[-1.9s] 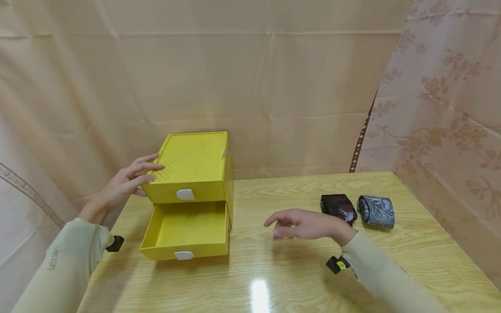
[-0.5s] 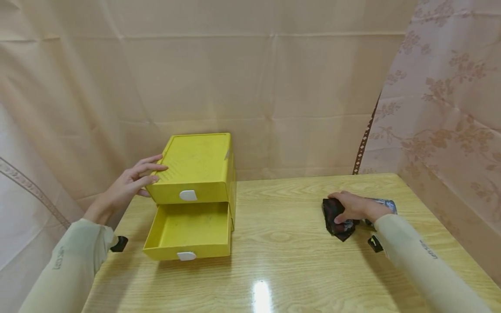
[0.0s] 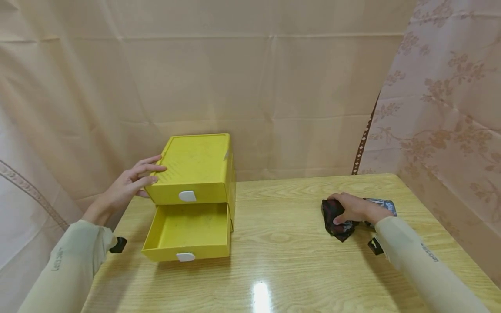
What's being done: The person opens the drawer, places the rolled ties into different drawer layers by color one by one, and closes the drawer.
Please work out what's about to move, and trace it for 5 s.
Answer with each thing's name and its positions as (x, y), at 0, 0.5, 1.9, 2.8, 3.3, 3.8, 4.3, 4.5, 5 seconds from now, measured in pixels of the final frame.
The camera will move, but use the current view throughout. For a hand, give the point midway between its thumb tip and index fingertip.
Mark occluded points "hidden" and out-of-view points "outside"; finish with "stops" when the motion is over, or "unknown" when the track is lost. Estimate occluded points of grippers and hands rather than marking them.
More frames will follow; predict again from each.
dark red patterned rolled tie: (335, 218) (335, 219) (331, 220) (303, 227) (289, 233) (269, 230) (237, 221) (224, 218) (206, 212)
right hand: (330, 211) (329, 212) (326, 203) (307, 207) (293, 212) (274, 210) (243, 202) (231, 197) (214, 202)

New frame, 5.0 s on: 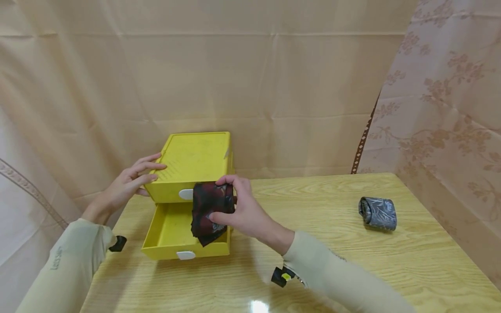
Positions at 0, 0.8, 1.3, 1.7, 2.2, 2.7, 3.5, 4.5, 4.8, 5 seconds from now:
dark red patterned rolled tie: (210, 210) (186, 214) (187, 225) (189, 228) (188, 232) (185, 229) (189, 229) (198, 221) stops
right hand: (215, 200) (188, 211) (186, 221) (187, 224) (185, 227) (187, 223) (191, 224) (181, 222) (172, 240) (169, 263)

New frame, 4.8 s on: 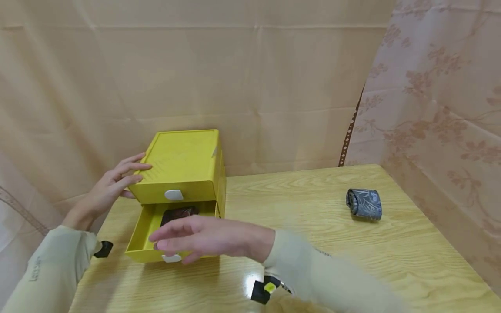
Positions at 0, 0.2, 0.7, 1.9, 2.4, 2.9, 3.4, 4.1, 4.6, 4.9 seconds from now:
yellow drawer with white handle: (149, 243) (149, 243) (149, 243) (149, 243) (149, 243) (179, 231) (179, 219) (183, 208) stops
right hand: (158, 242) (157, 265) (162, 273) (167, 259) (167, 253) (170, 240) (173, 226) (179, 211) (180, 212) (178, 220)

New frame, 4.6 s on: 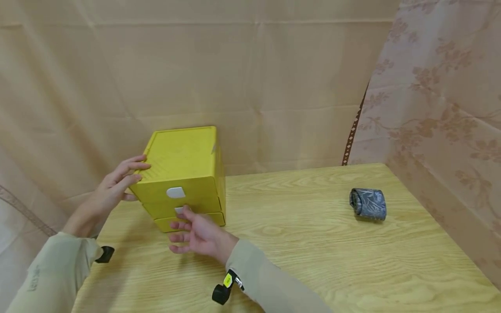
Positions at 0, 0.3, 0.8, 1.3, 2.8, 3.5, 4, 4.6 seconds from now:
yellow drawer with white handle: (189, 223) (189, 223) (189, 223) (189, 223) (189, 227) (188, 238) (185, 251) (185, 257)
right hand: (180, 212) (178, 220) (185, 227) (184, 228) (186, 233) (185, 251) (178, 277) (179, 293)

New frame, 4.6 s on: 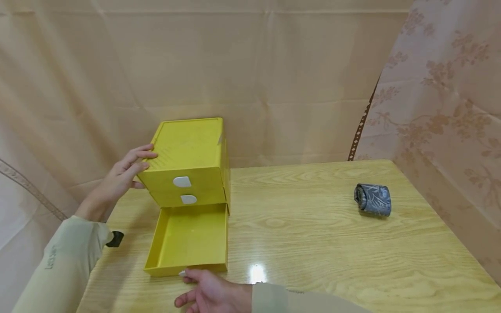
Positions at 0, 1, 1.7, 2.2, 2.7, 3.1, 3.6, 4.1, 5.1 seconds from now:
blue-gray patterned rolled tie: (373, 199) (373, 199) (373, 199) (373, 199) (373, 199) (370, 201) (371, 202) (370, 202) (357, 203)

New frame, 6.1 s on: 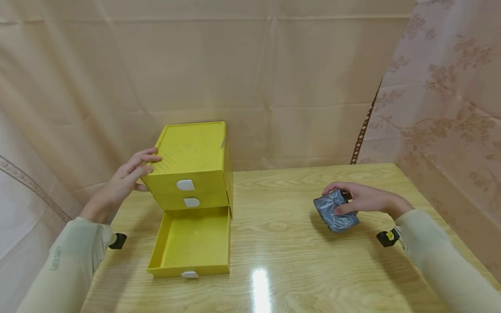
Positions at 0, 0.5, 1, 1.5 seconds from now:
blue-gray patterned rolled tie: (336, 210) (323, 214) (306, 219) (275, 218)
right hand: (329, 202) (316, 206) (298, 210) (270, 207)

